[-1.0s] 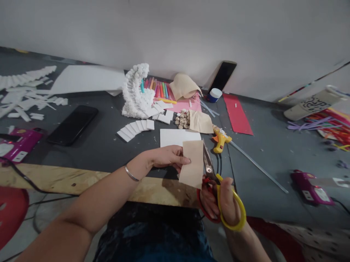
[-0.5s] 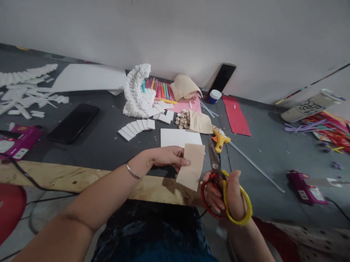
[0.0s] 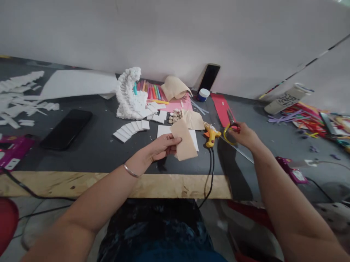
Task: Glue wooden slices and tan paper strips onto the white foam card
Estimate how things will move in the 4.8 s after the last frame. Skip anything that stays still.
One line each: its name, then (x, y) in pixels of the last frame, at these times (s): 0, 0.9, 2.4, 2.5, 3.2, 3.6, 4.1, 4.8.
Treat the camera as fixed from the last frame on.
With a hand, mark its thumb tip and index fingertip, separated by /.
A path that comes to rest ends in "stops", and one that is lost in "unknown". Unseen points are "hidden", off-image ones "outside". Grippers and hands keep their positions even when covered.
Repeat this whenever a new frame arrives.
tan paper strip: (184, 140) (185, 145) (185, 152) (185, 151) (187, 154) (187, 153) (188, 140) (180, 144)
wrinkled tan paper piece: hidden (188, 134) (166, 124) stops
white foam card: (174, 138) (174, 138) (179, 139) (183, 140) (182, 140) (180, 142) (176, 146) (176, 146)
left hand: (183, 139)/(183, 140) (177, 130)/(173, 139) (186, 152)/(188, 131) (186, 151)/(185, 139) (186, 144)/(186, 146) (179, 139)/(179, 142) unknown
right hand: (230, 130)/(233, 126) (192, 130)/(193, 135) (183, 144)/(181, 146) (184, 144)/(183, 142) (186, 144)/(184, 137) (186, 144)/(183, 137) (189, 140)/(188, 130) (189, 145)/(186, 147)

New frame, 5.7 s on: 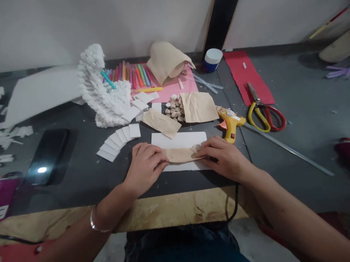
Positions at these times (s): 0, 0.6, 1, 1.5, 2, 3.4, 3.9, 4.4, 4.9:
tan paper strip: (183, 154) (179, 154) (179, 154) (180, 154) (180, 154) (183, 160) (183, 163) (188, 165) (192, 165)
left hand: (166, 160)/(167, 162) (166, 155)/(160, 158) (166, 156)/(158, 159) (165, 155)/(156, 160) (163, 153)/(165, 154) (172, 154)/(170, 155) (173, 159)/(172, 157) (180, 172)/(181, 151) (185, 164)/(186, 163)
right hand: (201, 157)/(197, 157) (199, 151)/(202, 157) (199, 150)/(205, 156) (198, 149)/(206, 155) (199, 150)/(197, 149) (200, 157)/(196, 156) (199, 159)/(194, 157) (205, 155)/(198, 149) (210, 144)/(198, 146)

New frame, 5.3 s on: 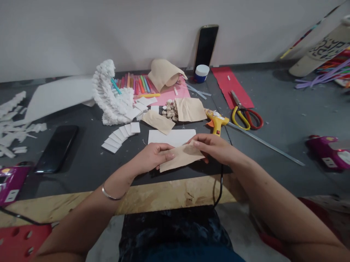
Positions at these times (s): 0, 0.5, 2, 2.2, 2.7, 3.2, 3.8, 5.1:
tan paper strip: (181, 156) (181, 154) (179, 155) (179, 156) (180, 156) (176, 150) (176, 152) (177, 154)
left hand: (178, 155)/(178, 155) (176, 154)/(176, 155) (176, 154)/(179, 152) (177, 155)/(179, 153) (175, 152)/(176, 150) (167, 146)/(168, 147) (165, 150)/(167, 149) (162, 159)/(165, 158)
right hand: (191, 144)/(188, 146) (194, 138)/(195, 141) (193, 144)/(193, 147) (190, 149)/(192, 138) (188, 150)/(188, 147) (189, 144)/(187, 144) (194, 144)/(189, 148) (198, 150)/(190, 155)

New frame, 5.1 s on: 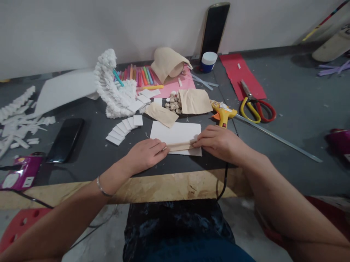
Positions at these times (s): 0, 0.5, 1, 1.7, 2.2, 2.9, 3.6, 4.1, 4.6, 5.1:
tan paper strip: (179, 146) (181, 146) (181, 150) (171, 152) (184, 149) (182, 149) (176, 148) (176, 150) (176, 149) (175, 146)
left hand: (163, 151)/(167, 151) (173, 161)/(172, 152) (179, 165)/(181, 149) (165, 167)/(166, 154) (183, 171)/(180, 148) (175, 147)/(174, 143) (165, 149)/(167, 149) (163, 153)/(163, 153) (161, 151)/(160, 152) (159, 147)/(158, 149)
right hand: (201, 142)/(193, 148) (204, 145)/(193, 147) (190, 160)/(188, 142) (174, 173)/(177, 146) (192, 170)/(194, 149) (190, 144)/(190, 143) (190, 147)/(187, 148) (192, 147)/(191, 148) (193, 147)/(194, 147) (193, 145)/(194, 146)

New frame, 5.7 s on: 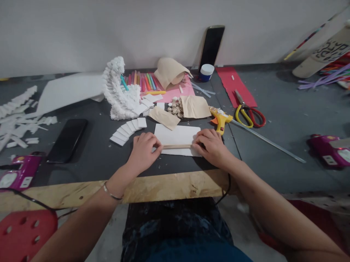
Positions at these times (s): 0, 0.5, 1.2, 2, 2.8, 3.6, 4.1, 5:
left hand: (161, 146)/(159, 149) (160, 146)/(158, 148) (173, 155)/(176, 149) (175, 161)/(177, 146) (165, 153)/(165, 151) (167, 145)/(166, 146) (166, 145)/(171, 144) (162, 148)/(170, 147)
right hand: (194, 144)/(196, 146) (194, 144)/(196, 144) (193, 143)/(193, 137) (182, 163)/(189, 143) (196, 154)/(189, 151) (192, 147)/(191, 146) (191, 146)/(188, 146) (197, 152)/(188, 148)

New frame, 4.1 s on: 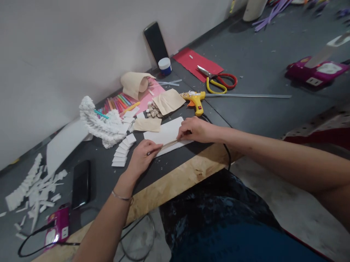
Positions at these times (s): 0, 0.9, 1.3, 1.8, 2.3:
tan paper strip: (169, 144) (170, 145) (169, 144) (171, 144) (178, 142)
left hand: (159, 149)/(163, 146) (156, 153)/(164, 149) (158, 153)/(161, 152) (165, 150)/(167, 144) (165, 157)/(173, 142)
right hand: (180, 138)/(179, 140) (186, 141)/(178, 142) (185, 142)/(179, 142) (185, 143)/(179, 142) (189, 133)/(184, 136)

